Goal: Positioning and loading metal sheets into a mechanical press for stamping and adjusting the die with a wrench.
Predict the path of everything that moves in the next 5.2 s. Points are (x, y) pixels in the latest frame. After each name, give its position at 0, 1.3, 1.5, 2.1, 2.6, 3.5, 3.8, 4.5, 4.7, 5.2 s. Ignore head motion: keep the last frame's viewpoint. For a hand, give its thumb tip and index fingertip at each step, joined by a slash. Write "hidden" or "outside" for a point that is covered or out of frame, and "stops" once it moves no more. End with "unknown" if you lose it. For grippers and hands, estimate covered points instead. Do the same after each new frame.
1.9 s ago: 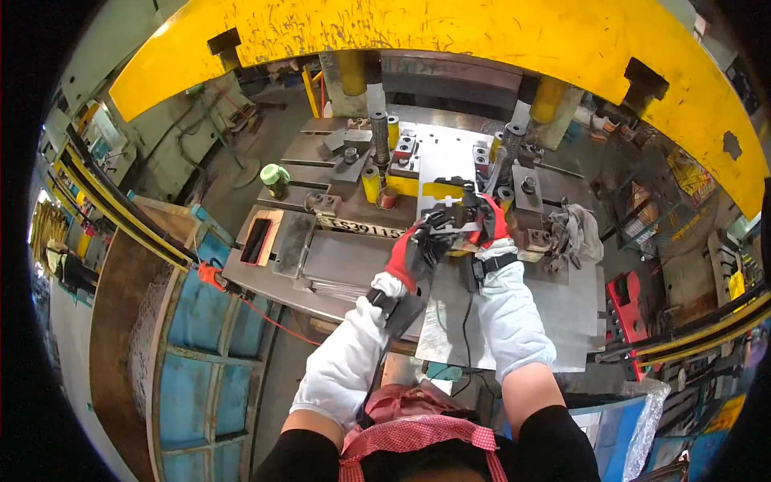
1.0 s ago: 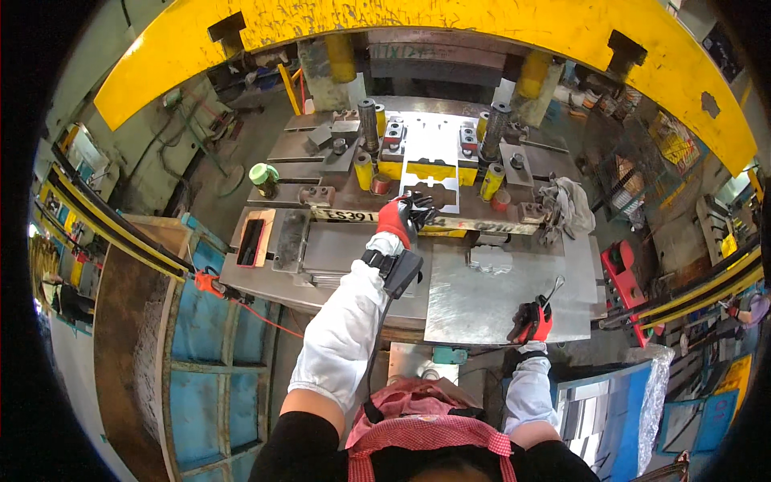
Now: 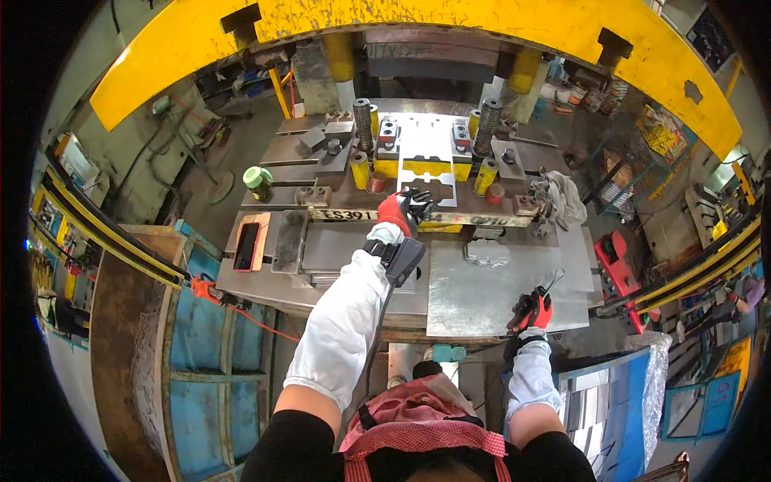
wrench-like metal pickup tool: (549, 287) (549, 288) (546, 286) (460, 170) (496, 294) (481, 265) (427, 232) (461, 278) (486, 262) (477, 218)
metal sheet: (426, 160) (430, 160) (423, 160) (429, 187) (259, 358) hidden hidden hidden hidden hidden
metal sheet: (337, 245) (337, 245) (337, 245) (337, 245) (337, 245) (337, 245) (337, 245) (372, 245) (427, 190) (440, 157)
small stamped metal part: hidden hidden hidden (428, 149) (465, 266) hidden hidden (485, 249) stops
left hand: (407, 188)/(416, 188) (412, 193)/(421, 191) (402, 192)/(412, 190) (398, 227)/(411, 221) (247, 390)/(258, 384) (322, 375)/(326, 367) (356, 359)/(356, 352) (377, 285)/(377, 270) (404, 214)/(407, 217) (400, 183)/(416, 180)
right hand: (539, 293)/(538, 291) (540, 295)/(540, 291) (536, 291)/(535, 289) (458, 191)/(453, 184) (506, 318)/(496, 300) (486, 291)/(479, 271) (443, 250)/(437, 241) (482, 307)/(465, 289) (493, 297)/(482, 274) (484, 243)/(478, 237)

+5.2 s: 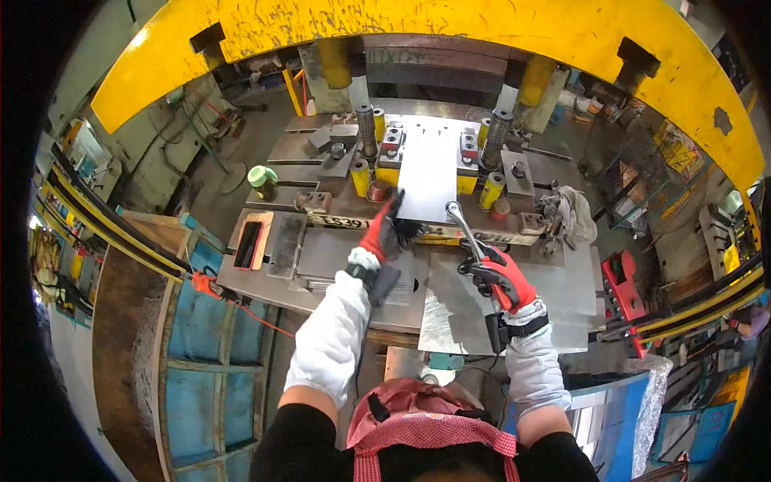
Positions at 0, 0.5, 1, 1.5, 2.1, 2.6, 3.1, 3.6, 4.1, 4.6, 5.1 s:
wrench-like metal pickup tool: (470, 237) (502, 255) (543, 306) (544, 307) (544, 307) (542, 304) (544, 304) (521, 258) (452, 163) (505, 293) (536, 308)
metal sheet: (429, 175) (414, 177) (414, 172) (416, 175) (421, 173) (420, 173) (419, 174) (418, 171) (415, 182) (424, 168) (421, 154)
small stamped metal part: hidden hidden hidden hidden hidden hidden hidden hidden (426, 129) (480, 265) (482, 264)
left hand: (394, 194)/(411, 191) (402, 202)/(416, 201) (403, 199)/(417, 197) (401, 197)/(417, 196) (403, 196)/(419, 198) (402, 196)/(416, 196) (399, 196)/(415, 196) (399, 201)/(411, 200) (396, 203)/(407, 203) (406, 191)/(416, 187) (399, 171)/(410, 168)
right hand: (476, 265)/(470, 257) (496, 279)/(495, 266) (531, 311)/(531, 306) (534, 310)/(531, 309) (533, 311)/(533, 309) (532, 310)/(534, 305) (533, 310)/(528, 312) (504, 283)/(510, 263) (457, 190)/(452, 189) (506, 311)/(501, 301) (522, 321)/(522, 311)

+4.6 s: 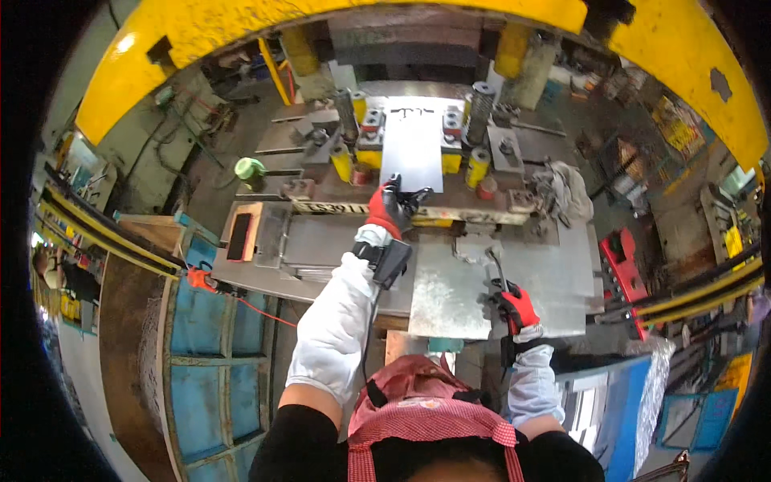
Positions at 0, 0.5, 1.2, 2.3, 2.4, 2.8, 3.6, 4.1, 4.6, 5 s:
wrench-like metal pickup tool: (501, 276) (534, 292) (538, 290) (540, 291) (539, 290) (539, 290) (538, 292) (474, 180) (476, 167) (502, 275)
metal sheet: (413, 149) (413, 137) (406, 140) (406, 140) (406, 140) (406, 140) (406, 140) (406, 140) (406, 140) (398, 140)
small stamped metal part: hidden hidden hidden hidden hidden hidden hidden hidden (435, 131) (471, 248)
left hand: (397, 173)/(408, 169) (391, 154)/(403, 151) (333, 316)/(324, 294) (333, 313)/(328, 293) (332, 313)/(327, 294) (333, 313)/(327, 293) (329, 313)/(322, 296) (334, 314)/(324, 302) (392, 191)/(405, 188) (401, 158)/(412, 157)
right hand: (503, 295)/(498, 284) (519, 306)/(521, 295) (524, 302)/(528, 291) (527, 300)/(531, 292) (526, 299)/(530, 293) (526, 299)/(529, 294) (523, 301)/(529, 292) (470, 203)/(469, 199) (476, 196)/(469, 188) (506, 296)/(499, 286)

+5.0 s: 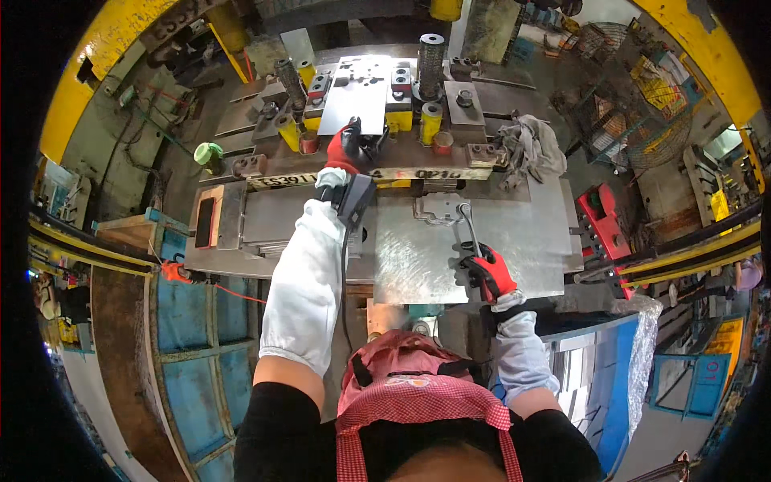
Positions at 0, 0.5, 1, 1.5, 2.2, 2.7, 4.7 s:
wrench-like metal pickup tool: (473, 236) (453, 216) (395, 251) (407, 118) (446, 141) (517, 253) (515, 251)
metal sheet: (357, 98) (285, 175) (335, 260) (362, 116) (362, 114) (366, 110) hidden
left hand: (364, 117)/(376, 115) (247, 194)/(246, 180) (306, 211)/(315, 196) (342, 175)/(372, 172) (358, 155)/(374, 152) (363, 150)/(375, 147) (381, 153)/(389, 146)
right hand: (478, 258)/(471, 247) (460, 252)/(458, 220) (412, 296)/(399, 250) (409, 135)/(408, 136) (428, 150)/(431, 137) (498, 259)/(505, 248) (502, 254)/(506, 249)

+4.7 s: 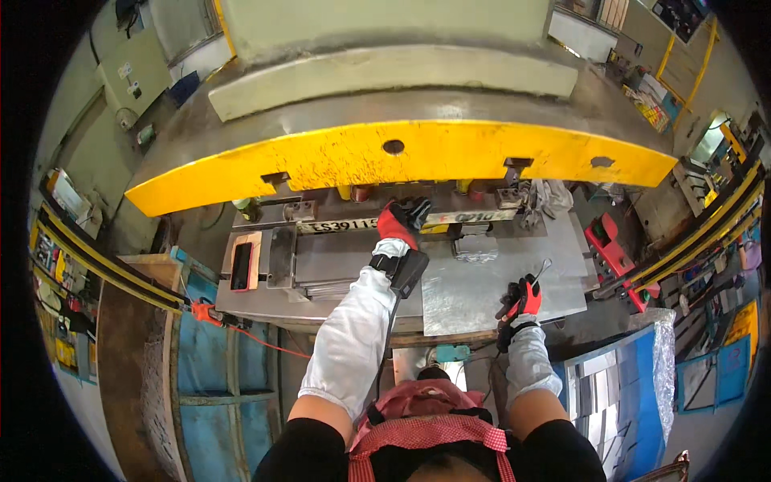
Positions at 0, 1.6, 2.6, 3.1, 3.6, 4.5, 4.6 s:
wrench-like metal pickup tool: (536, 277) (505, 270) (498, 269) (429, 319) (421, 251) (474, 267) (471, 254)
metal sheet: (334, 258) (334, 258) (334, 258) (334, 258) (334, 258) (405, 192) (412, 183)
left hand: (414, 204)/(420, 197) (281, 399)/(285, 386) (354, 332)/(354, 317) (390, 301)/(400, 279) (362, 319)/(373, 308) (382, 213)/(385, 205) (388, 183)/(394, 185)
right hand: (526, 281)/(528, 277) (510, 294)/(500, 276) (494, 287)/(494, 282) (459, 350)/(439, 323) (443, 277)/(439, 265) (504, 306)/(486, 277) (498, 295)/(484, 267)

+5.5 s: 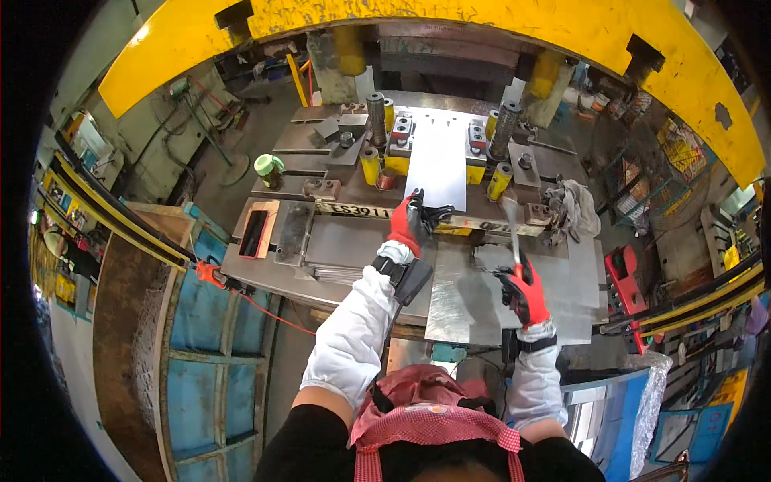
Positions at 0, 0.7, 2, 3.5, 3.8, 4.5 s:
wrench-like metal pickup tool: (516, 245) (557, 291) (548, 287) (479, 145) (479, 147) (528, 286)
small stamped metal part: hidden hidden hidden hidden (455, 116) (503, 257)
left hand: (418, 190)/(430, 189) (421, 186)/(437, 189) (418, 194)/(428, 190) (420, 187)/(433, 188) (404, 188)/(415, 183) (428, 170)/(437, 169)
right hand: (510, 275)/(515, 260) (539, 303)/(545, 298) (531, 302)/(540, 296) (478, 177)/(477, 172) (485, 191)/(477, 178) (525, 315)/(524, 311)

